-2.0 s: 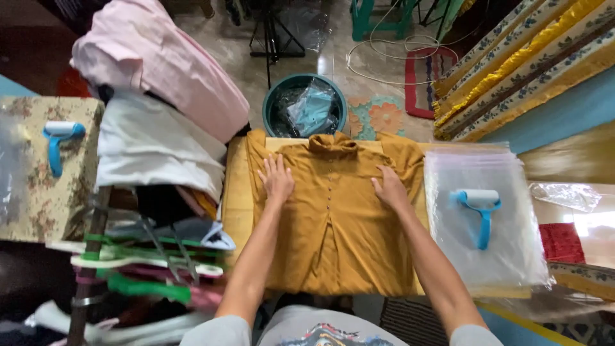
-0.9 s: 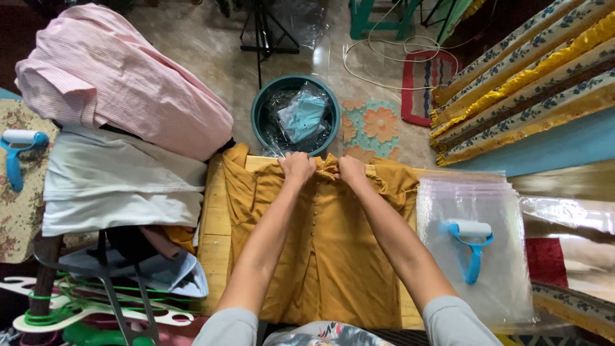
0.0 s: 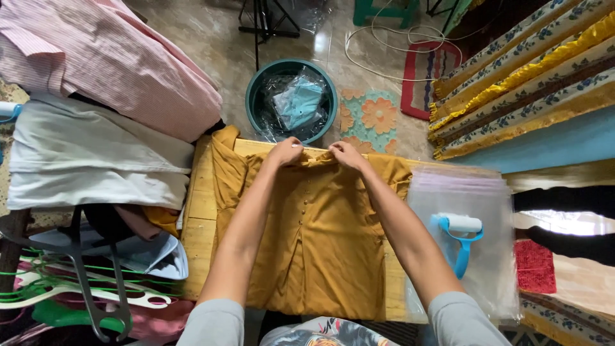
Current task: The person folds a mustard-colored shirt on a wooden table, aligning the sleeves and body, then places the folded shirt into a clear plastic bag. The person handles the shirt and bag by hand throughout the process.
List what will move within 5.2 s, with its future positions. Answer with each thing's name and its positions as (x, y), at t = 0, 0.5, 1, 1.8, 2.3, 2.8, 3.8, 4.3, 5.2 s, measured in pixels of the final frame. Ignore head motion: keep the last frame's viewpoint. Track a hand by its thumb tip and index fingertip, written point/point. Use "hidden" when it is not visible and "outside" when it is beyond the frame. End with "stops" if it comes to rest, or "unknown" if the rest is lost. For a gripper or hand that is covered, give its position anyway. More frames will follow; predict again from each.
mustard-colored buttoned shirt: (313, 231) (312, 230) (310, 231) (309, 233) (304, 235) (303, 233) (294, 248) (292, 240) (290, 240)
left hand: (305, 149)/(302, 144) (302, 160)/(297, 161) (280, 146)/(278, 132) (268, 179)/(253, 160) (328, 239)/(332, 231) (311, 263)/(310, 265) (318, 262)/(313, 247) (295, 226)/(288, 207) (343, 207)/(323, 196)
right hand: (328, 148)/(328, 147) (334, 162)/(331, 157) (346, 157)/(344, 143) (386, 187)/(408, 176) (389, 181)/(389, 181) (380, 178)/(413, 174) (342, 302)/(341, 290) (357, 280)/(381, 260) (351, 310)/(363, 293)

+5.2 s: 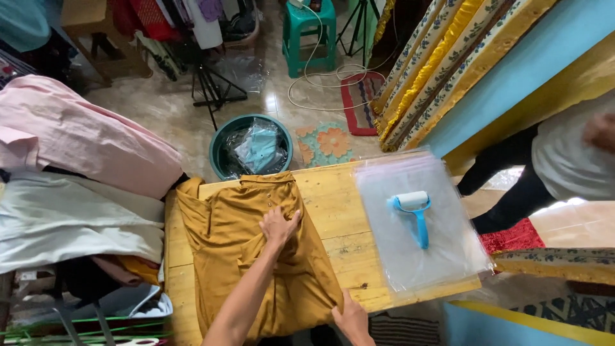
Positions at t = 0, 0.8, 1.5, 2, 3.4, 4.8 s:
left hand: (298, 210)/(280, 208) (297, 192)/(298, 192) (313, 191)/(310, 185) (307, 183)/(313, 181) (240, 274)/(244, 261) (248, 218)/(248, 204)
right hand: (334, 307)/(343, 288) (336, 317)/(341, 303) (335, 304)/(349, 318) (339, 307)/(348, 322) (313, 184)/(313, 182) (324, 181)/(322, 177)

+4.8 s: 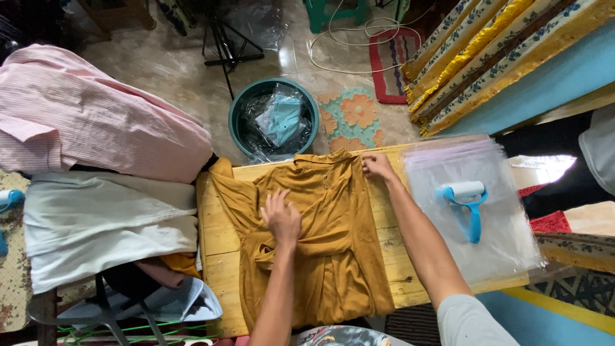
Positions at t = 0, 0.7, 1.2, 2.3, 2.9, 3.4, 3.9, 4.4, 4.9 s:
mustard-colored buttoned shirt: (307, 240) (308, 241) (309, 241) (310, 238) (313, 235) (315, 245) (321, 251) (315, 257) (319, 265)
left hand: (291, 206)/(289, 191) (328, 197)/(323, 196) (326, 199)/(320, 202) (312, 197)/(304, 194) (326, 243)/(313, 222) (305, 285)/(293, 267) (263, 278)/(265, 278) (377, 325)/(368, 320) (392, 325)/(388, 325)
right hand: (365, 162)/(362, 157) (355, 163)/(357, 159) (353, 162)/(357, 157) (358, 149)/(356, 147) (381, 182)/(383, 176) (421, 292)/(420, 284) (409, 312)/(410, 297) (386, 312)/(393, 314) (394, 321)/(400, 329)

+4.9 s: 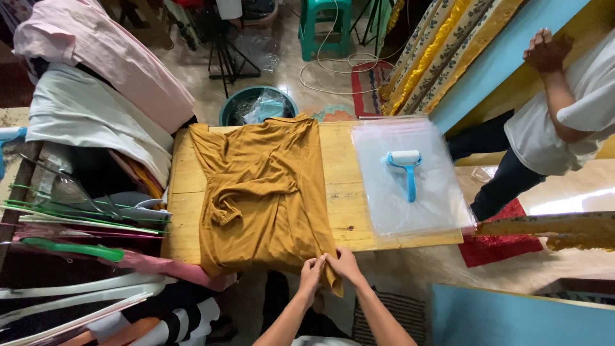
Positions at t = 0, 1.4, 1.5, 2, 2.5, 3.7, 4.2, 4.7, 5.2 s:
mustard-colored buttoned shirt: (263, 197) (262, 190) (263, 191) (263, 191) (264, 188) (273, 179) (263, 179) stops
left hand: (323, 255)/(322, 262) (290, 242)/(287, 247) (286, 243)/(284, 247) (289, 245)/(288, 243) (272, 204)/(266, 193) (268, 153)/(254, 142) (315, 241)/(306, 238) (316, 228)/(317, 231) (317, 243)/(317, 244)
right hand: (325, 253)/(331, 260) (318, 245)/(325, 242) (319, 244)/(326, 242) (316, 255)/(323, 251) (325, 223)/(332, 216) (318, 168)/(328, 175) (319, 231)/(324, 237) (320, 226)/(322, 225) (319, 255)/(318, 232)

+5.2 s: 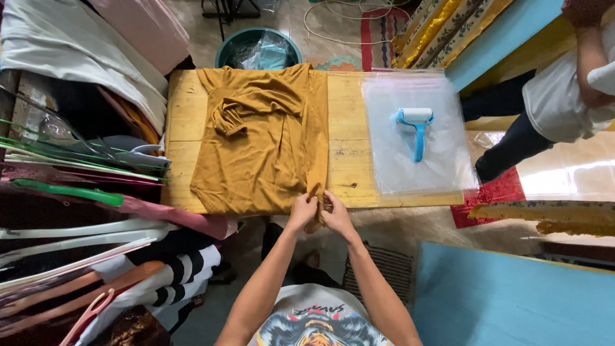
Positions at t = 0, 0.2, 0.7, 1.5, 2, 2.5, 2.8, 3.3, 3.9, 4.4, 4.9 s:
left hand: (319, 200)/(318, 201) (307, 198)/(304, 191) (300, 197)/(302, 197) (286, 187)/(289, 185) (295, 182)/(296, 179) (296, 194)/(296, 186) (287, 213)/(282, 209) (302, 191)/(292, 190) (302, 217)/(295, 225) (242, 158)/(235, 160) (238, 151)/(238, 162)
right hand: (321, 212)/(321, 189) (325, 211)/(317, 195) (316, 195)/(324, 196) (324, 202)/(321, 210) (299, 222)/(315, 191) (310, 246)/(309, 244) (321, 213)/(323, 212) (318, 209)/(319, 207) (326, 205)/(329, 202) (315, 170)/(322, 173) (332, 175)/(344, 187)

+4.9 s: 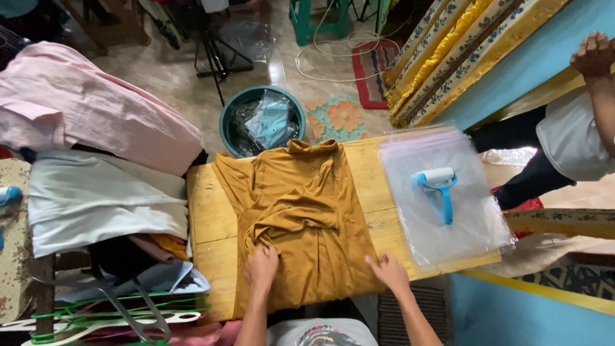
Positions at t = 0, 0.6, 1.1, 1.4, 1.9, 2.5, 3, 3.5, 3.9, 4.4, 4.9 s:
left hand: (269, 250)/(270, 260) (257, 243)/(246, 240) (244, 245)/(247, 238) (272, 252)/(264, 251) (275, 237)/(263, 246) (359, 265)/(359, 260) (351, 278)/(341, 286) (354, 297)/(339, 297) (341, 260)/(334, 269) (328, 164)/(332, 152) (329, 156)/(331, 153)
right hand: (366, 257)/(378, 263) (351, 228)/(361, 229) (321, 172)/(322, 156) (313, 161)/(315, 142) (327, 178)/(325, 184) (346, 247)/(343, 248) (355, 275)/(351, 257) (366, 278)/(359, 271) (362, 270)/(363, 273) (365, 276)/(366, 280) (374, 279)/(379, 281)

